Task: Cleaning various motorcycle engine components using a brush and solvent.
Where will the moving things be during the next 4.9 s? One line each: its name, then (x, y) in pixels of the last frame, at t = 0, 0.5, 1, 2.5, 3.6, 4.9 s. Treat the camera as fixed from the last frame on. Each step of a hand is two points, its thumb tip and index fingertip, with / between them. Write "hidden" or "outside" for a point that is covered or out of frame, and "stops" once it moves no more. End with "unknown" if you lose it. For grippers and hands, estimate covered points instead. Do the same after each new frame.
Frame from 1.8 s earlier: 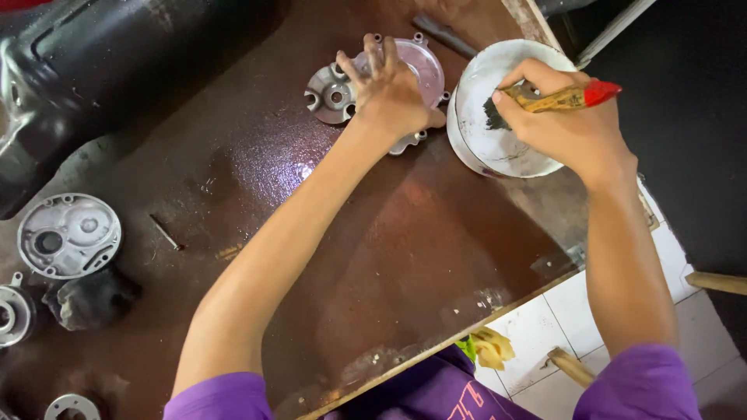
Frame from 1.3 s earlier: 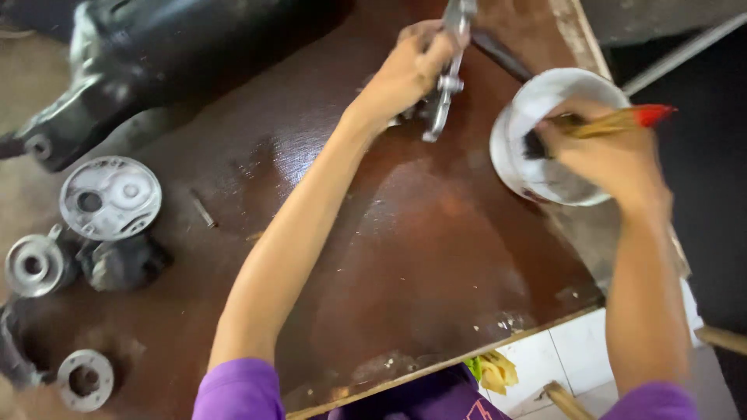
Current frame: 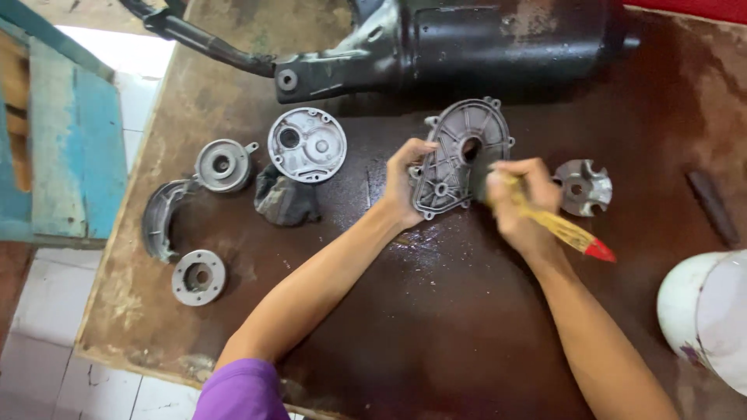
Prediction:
yellow paintbrush with red tip: (537, 215) (550, 201) (550, 192) (553, 202) (530, 190) (513, 184)
left hand: (428, 144)/(457, 147) (436, 153)/(463, 89) (427, 112)/(451, 85) (442, 136)/(453, 138) stops
right hand: (500, 167)/(502, 164) (508, 162)/(506, 159) (503, 160)/(501, 158) (501, 168)/(501, 157) (478, 163)/(491, 145) (498, 168)/(505, 167)

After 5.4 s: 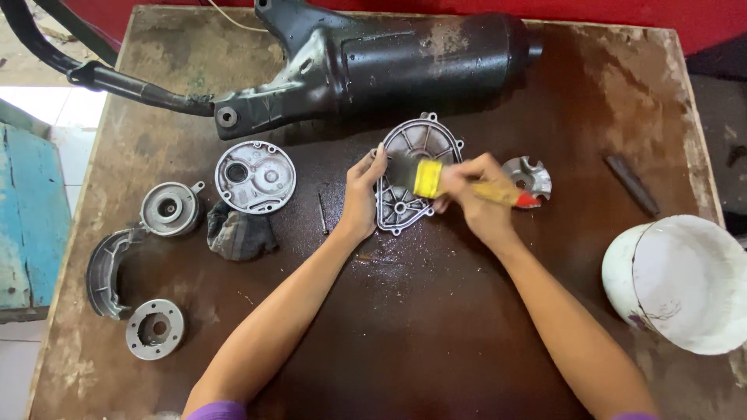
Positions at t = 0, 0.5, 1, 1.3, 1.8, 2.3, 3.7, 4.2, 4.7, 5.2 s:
yellow paintbrush with red tip: (460, 186) (471, 192) (484, 186) (493, 177) (493, 175) (491, 178) (452, 195) (471, 171) (474, 170) (489, 180)
right hand: (450, 170)/(454, 171) (453, 180)/(458, 183) (464, 176)/(472, 179) (473, 168)/(479, 175) (471, 167)/(477, 172) (468, 168)/(476, 172) (437, 183)/(442, 184) (456, 161)/(461, 160) (460, 161)/(465, 162) (475, 169)/(480, 171)

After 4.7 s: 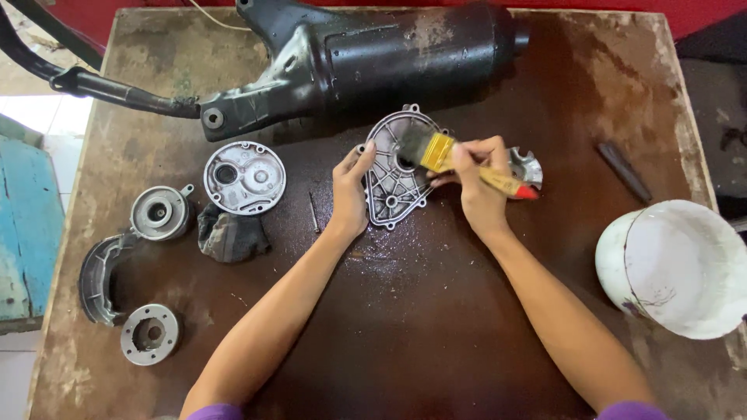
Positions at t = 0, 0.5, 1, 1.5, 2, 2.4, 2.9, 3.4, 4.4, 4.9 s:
ribbed silver gearbox cover: (403, 166) (403, 167) (402, 165) (402, 164) (405, 164) (408, 164) (408, 162) (410, 163) (412, 164) (420, 158)
yellow paintbrush with red tip: (467, 167) (482, 176) (490, 178) (478, 174) (472, 163) (451, 179) (447, 193) (449, 200) (485, 203) outside
left hand: (369, 146)/(383, 149) (370, 148)/(384, 148) (369, 145)/(383, 146) (369, 144)/(384, 146) (373, 145)/(388, 148) (374, 146)/(388, 147) (375, 145)/(389, 148) (377, 146)/(391, 151) (379, 149)/(393, 147) (391, 138)/(405, 134)
right hand: (452, 158)/(458, 159) (468, 166)/(473, 168) (478, 167)/(484, 170) (466, 165)/(472, 168) (454, 151)/(460, 152) (444, 158)/(453, 155) (435, 174)/(442, 178) (435, 180)/(444, 183) (454, 188)/(461, 190) outside

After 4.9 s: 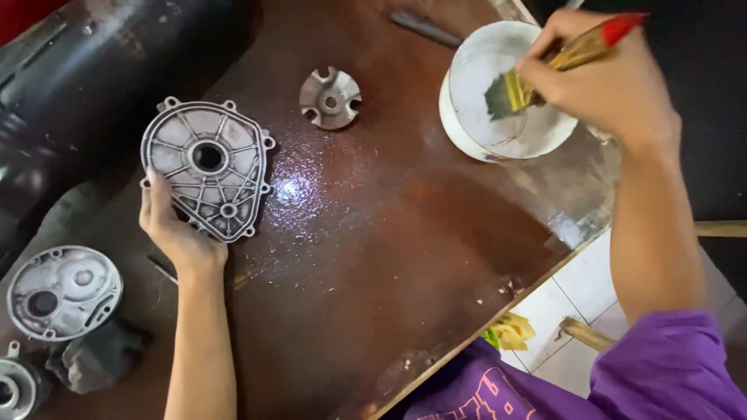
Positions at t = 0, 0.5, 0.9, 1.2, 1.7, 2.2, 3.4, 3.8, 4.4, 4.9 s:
ribbed silver gearbox cover: (208, 167) (206, 176) (207, 173) (209, 171) (209, 175) (191, 175) stops
yellow paintbrush with red tip: (558, 68) (490, 45) (261, 192) (268, 187) (283, 178) (300, 156) (301, 145) (292, 140) stops
left hand: (150, 170)/(169, 153) (147, 184)/(170, 169) (149, 180)/(170, 166) (154, 180)/(174, 167) (153, 183)/(174, 178) (129, 185)/(159, 172) (136, 185)/(160, 171) (136, 186)/(161, 172) stops
right hand: (523, 59)/(535, 59) (479, 39)/(482, 31) (230, 191)/(239, 185) (237, 176)/(250, 168) (253, 159)/(269, 155) (274, 139)/(284, 138) (272, 137)/(282, 136) (259, 141)/(273, 137) (256, 127)/(275, 124) (255, 134)/(274, 134)

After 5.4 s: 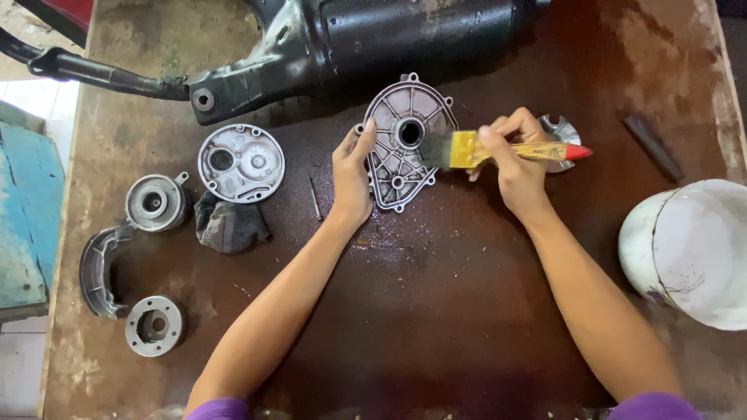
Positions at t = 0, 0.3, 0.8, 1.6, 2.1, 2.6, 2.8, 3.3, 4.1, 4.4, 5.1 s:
yellow paintbrush with red tip: (504, 150) (504, 153) (504, 148) (503, 146) (494, 155) (483, 167) (482, 170) (470, 152) (455, 160) (547, 201) outside
left hand: (368, 124)/(385, 124) (368, 123)/(384, 123) (367, 124)/(383, 122) (368, 124)/(385, 125) (369, 123)/(385, 123) (369, 124)/(384, 124) (369, 127)/(382, 128) (371, 128)/(387, 127) (366, 127)/(389, 128) (356, 118)/(377, 116) (363, 126)/(372, 110)
right hand: (475, 137)/(492, 150) (481, 136)/(494, 144) (478, 135)/(494, 143) (478, 135)/(491, 139) (467, 141)/(482, 147) (464, 146)/(480, 151) (467, 148)/(483, 154) (454, 128)/(470, 132) (437, 135)/(453, 138) (521, 180)/(537, 192) outside

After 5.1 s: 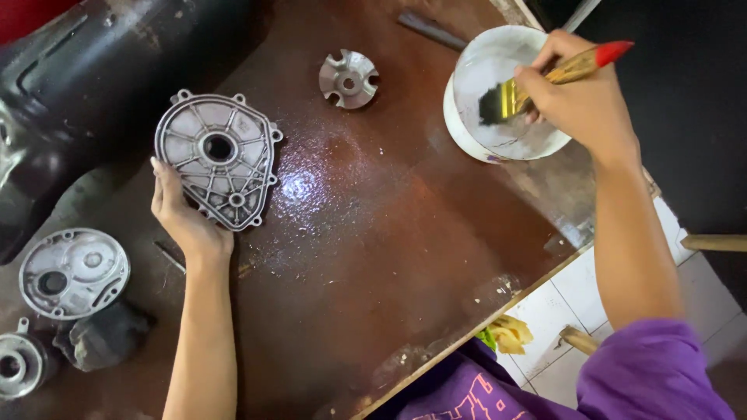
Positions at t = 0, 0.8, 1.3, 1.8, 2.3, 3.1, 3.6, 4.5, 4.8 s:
ribbed silver gearbox cover: (217, 159) (218, 169) (224, 165) (221, 163) (212, 163) stops
yellow paintbrush with red tip: (551, 79) (257, 179) (272, 164) (290, 144) (303, 133) (311, 127) (304, 128) (293, 157) (286, 149)
left hand: (161, 166)/(168, 143) (156, 175)/(187, 161) (163, 173)/(195, 164) (160, 173)/(191, 162) (149, 173)/(183, 159) (143, 175)/(173, 159) (141, 177)/(171, 159) (136, 173)/(169, 158) (144, 171)/(176, 157)
right hand: (522, 69)/(539, 75) (220, 199)/(237, 195) (238, 181)/(255, 181) (255, 140)/(278, 144) (275, 123)/(293, 126) (288, 105)/(307, 112) (278, 105)/(295, 112) (262, 142)/(281, 144) (251, 154)/(274, 158)

